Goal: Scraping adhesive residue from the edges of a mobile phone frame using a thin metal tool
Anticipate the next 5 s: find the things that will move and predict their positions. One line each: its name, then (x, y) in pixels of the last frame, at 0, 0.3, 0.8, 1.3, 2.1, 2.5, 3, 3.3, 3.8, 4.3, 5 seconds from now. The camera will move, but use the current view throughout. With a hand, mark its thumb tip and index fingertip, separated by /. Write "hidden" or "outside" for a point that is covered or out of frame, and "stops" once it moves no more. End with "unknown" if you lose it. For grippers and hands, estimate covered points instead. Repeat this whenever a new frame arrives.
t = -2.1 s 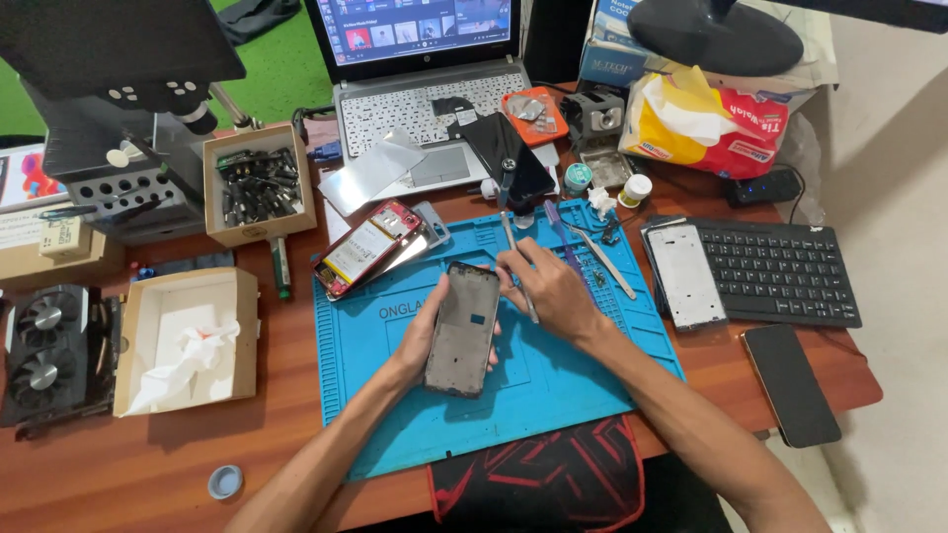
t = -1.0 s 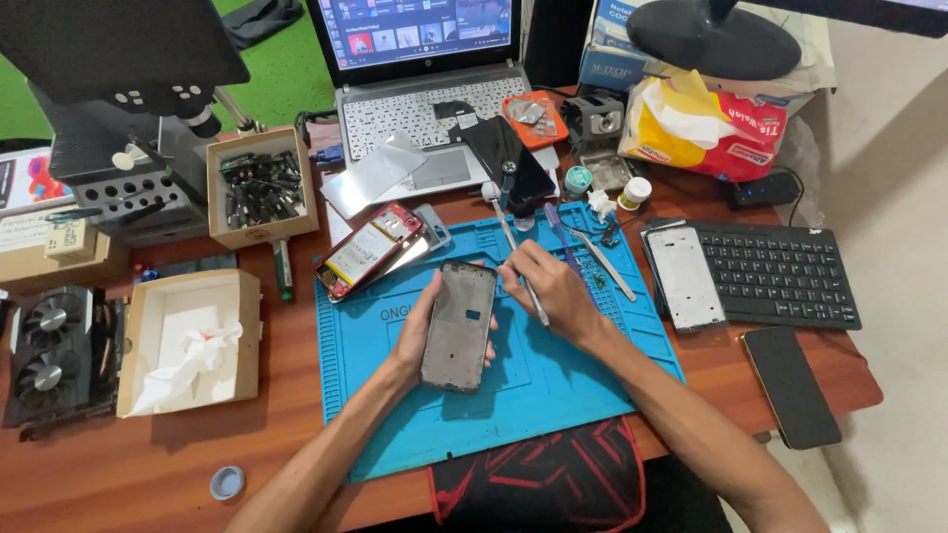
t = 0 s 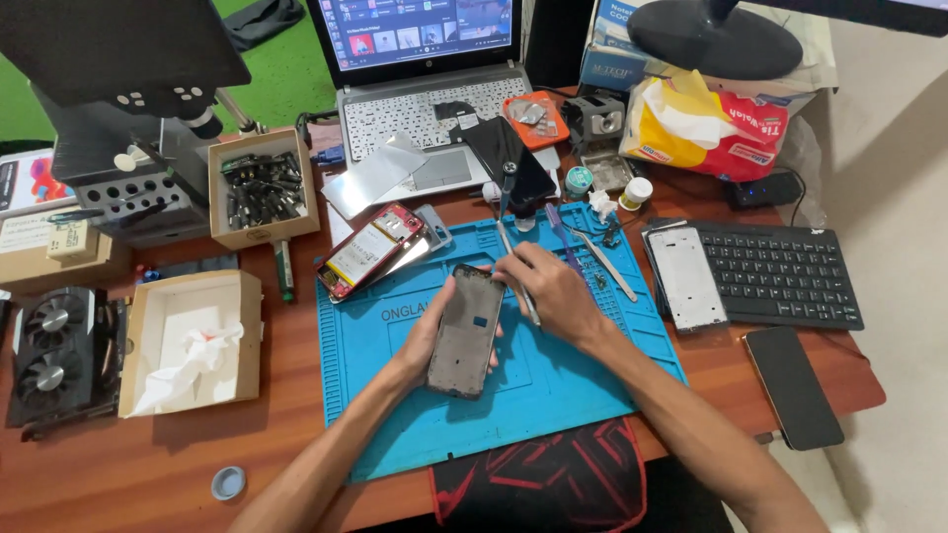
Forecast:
thin metal scraping tool: (518, 277) (519, 278) (517, 276) (529, 263) (519, 276) (522, 272) (538, 260) (530, 256) (529, 271) (523, 269) (520, 269)
left hand: (449, 275)/(507, 323) (452, 276)/(508, 329) (455, 278)/(507, 333) (439, 265)/(507, 321) (451, 275)/(507, 325) (447, 274)/(508, 319) (428, 270)/(492, 270) (425, 270)/(494, 272) (432, 268)/(504, 304) (434, 266)/(509, 315) (436, 278)/(486, 262)
right hand: (498, 270)/(499, 274) (501, 270)/(504, 279) (499, 273)/(504, 281) (503, 258)/(511, 267) (498, 274)/(501, 273) (494, 270)/(498, 272) (521, 252)/(519, 273) (501, 261)/(503, 266) (496, 266)/(501, 272) (497, 270)/(499, 280) (496, 279)/(498, 280)

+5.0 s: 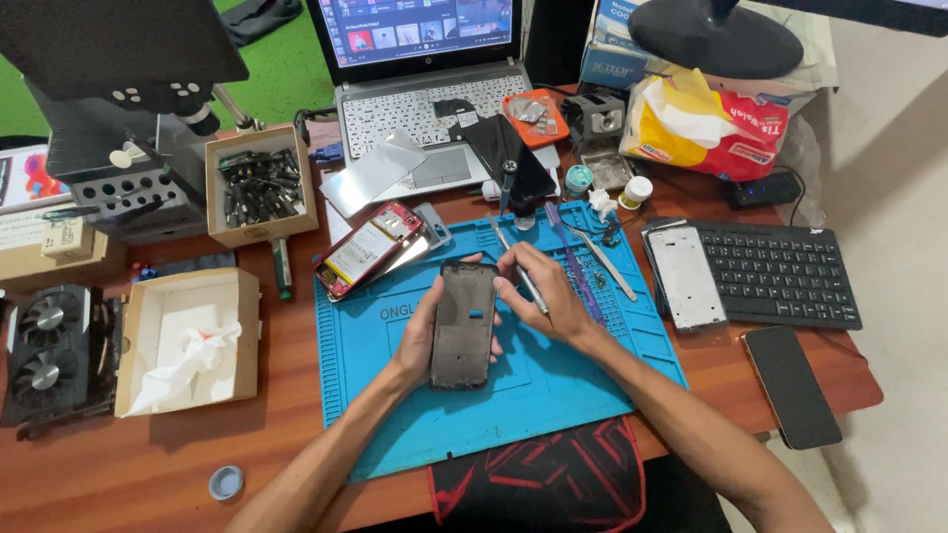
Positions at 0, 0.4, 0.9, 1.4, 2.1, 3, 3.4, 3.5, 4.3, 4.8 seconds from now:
gray metal phone frame: (462, 326) (462, 324) (484, 328) (485, 344) (486, 345) (483, 337) stops
left hand: (436, 278)/(486, 261) (432, 275)/(486, 262) (478, 303)/(483, 260) (499, 320)/(494, 272) (497, 318)/(493, 270) (485, 308)/(486, 268) stops
right hand: (496, 278)/(498, 279) (491, 290)/(497, 287) (496, 271)/(499, 282) (492, 289)/(497, 293) (495, 297)/(499, 296) (493, 296)/(491, 290) (484, 281)/(489, 290) (485, 281)/(490, 290) (491, 298)/(489, 292) (491, 297)/(485, 288)

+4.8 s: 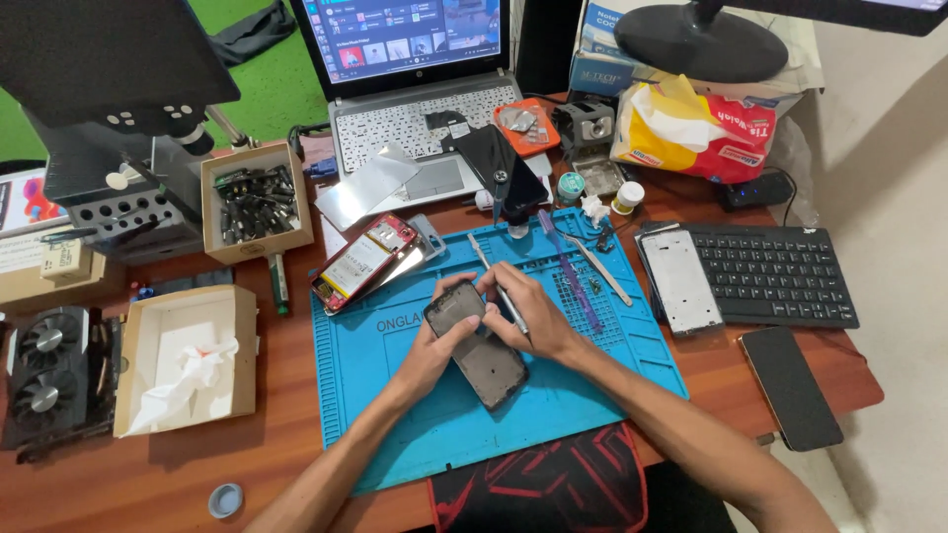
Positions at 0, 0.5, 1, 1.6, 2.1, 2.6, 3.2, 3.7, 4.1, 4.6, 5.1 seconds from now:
gray metal phone frame: (476, 343) (473, 346) (468, 339) (473, 342) (446, 316) (448, 323) stops
thin metal scraping tool: (499, 284) (497, 286) (496, 288) (499, 288) (513, 307) (524, 330) stops
left hand: (477, 315)/(477, 275) (475, 313)/(475, 275) (466, 309)/(462, 272) (475, 312)/(477, 272) (451, 279)/(447, 267) (453, 287)/(455, 270) (452, 289)/(459, 268) (459, 286)/(458, 276) stops
right hand: (485, 306)/(479, 297) (474, 292)/(477, 299) (479, 304)/(476, 299) (475, 296)/(484, 303) (492, 295)/(476, 265) (485, 311)/(481, 296) stops

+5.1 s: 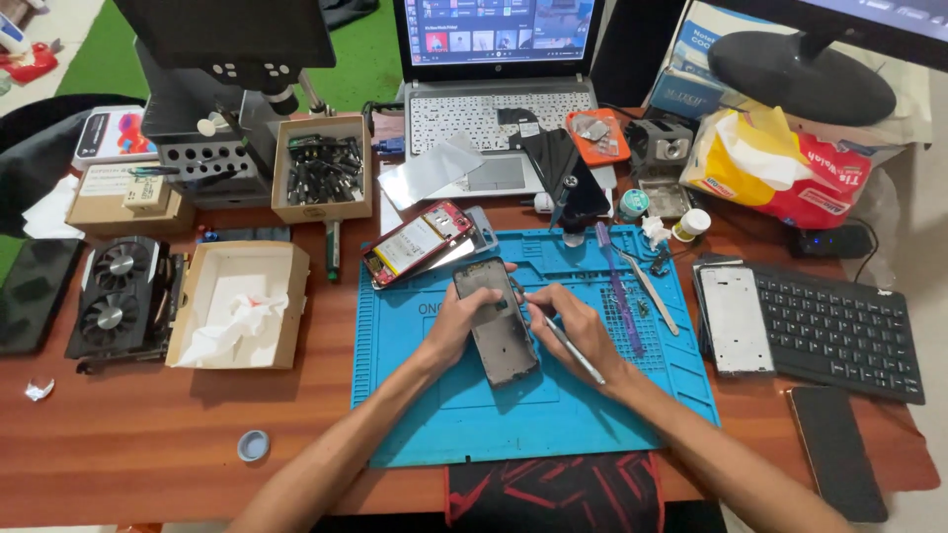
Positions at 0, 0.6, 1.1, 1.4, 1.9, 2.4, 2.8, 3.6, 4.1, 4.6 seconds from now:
left hand: (509, 287)/(515, 274) (523, 279)/(506, 269) (522, 286)/(514, 277) (517, 284)/(512, 274) (518, 288)/(514, 281) (508, 289)/(517, 270) (512, 287)/(520, 273) (518, 284)/(520, 288) stops

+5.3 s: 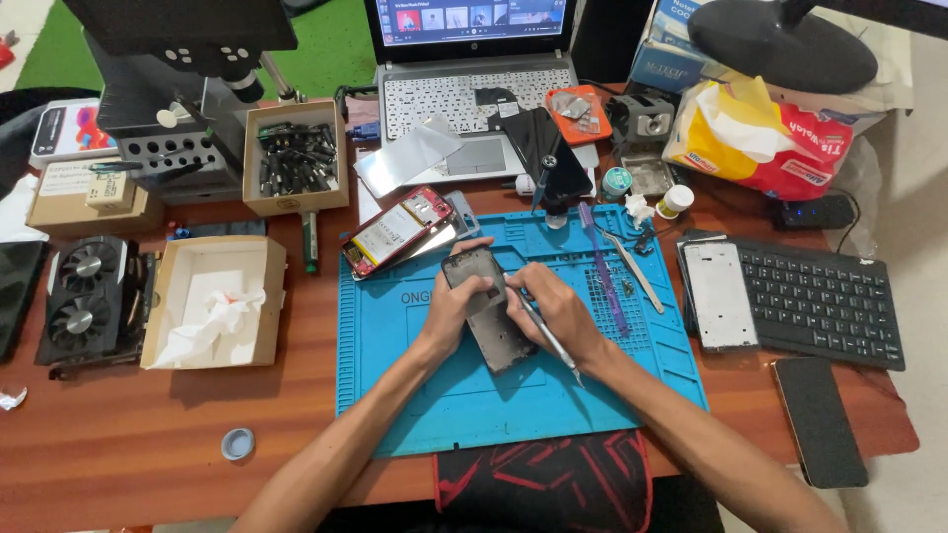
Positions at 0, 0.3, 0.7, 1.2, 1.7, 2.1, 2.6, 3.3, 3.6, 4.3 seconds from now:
gray metal phone frame: (489, 308) (491, 310) (491, 309) (491, 314) (509, 333) (502, 332) (500, 330) (482, 303) (462, 276) (458, 276)
thin metal scraping tool: (542, 329) (541, 330) (543, 330) (550, 308) (562, 296) (557, 302) (552, 302) (552, 301) (558, 307) (563, 311)
left hand: (491, 281)/(494, 239) (494, 281)/(496, 240) (494, 280)/(495, 247) (498, 283)/(500, 250) (523, 305)/(529, 266) (535, 305)/(515, 257) (529, 310)/(517, 255) (504, 280)/(498, 262) (473, 248)/(466, 240) (460, 243)/(472, 250)
right hand: (503, 292)/(506, 286) (504, 294)/(508, 289) (506, 294)/(511, 290) (520, 270)/(509, 260) (523, 267)/(525, 280) (521, 271)/(527, 279) (523, 272)/(531, 281) (519, 271)/(520, 273) (517, 271)/(531, 290) (524, 273)/(519, 280)

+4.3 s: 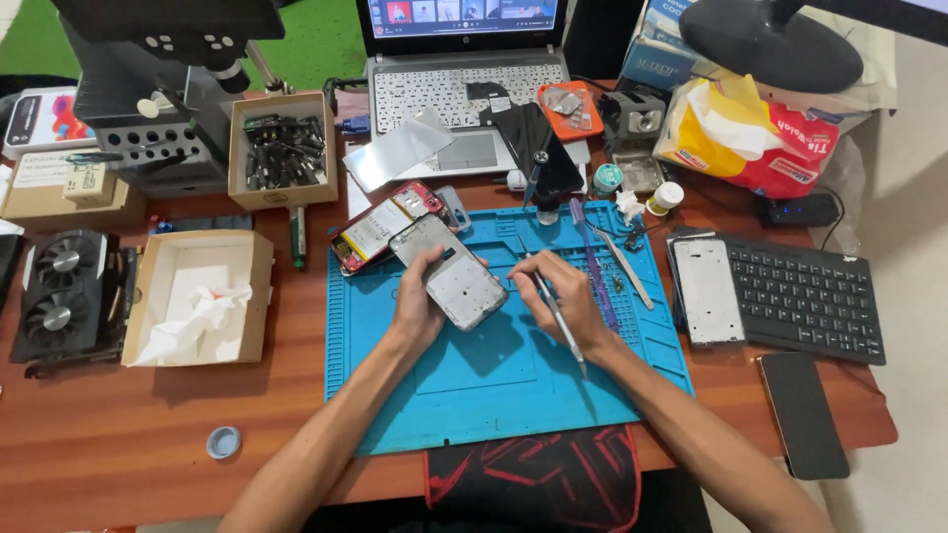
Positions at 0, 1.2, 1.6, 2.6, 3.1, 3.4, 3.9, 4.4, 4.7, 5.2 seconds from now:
thin metal scraping tool: (554, 308) (530, 311) (530, 314) (536, 311) (552, 307) (543, 302) (539, 309) (530, 311) stops
left hand: (451, 239)/(463, 246) (460, 251)/(445, 233) (460, 252)/(446, 234) (458, 250)/(437, 235) (452, 247)/(437, 229) (461, 249)/(438, 227) (463, 258)/(444, 231) stops
right hand: (515, 269)/(511, 277) (503, 284)/(512, 287) (505, 284)/(512, 287) (511, 278)/(519, 285) (515, 267)/(527, 276) (504, 281)/(504, 268) stops

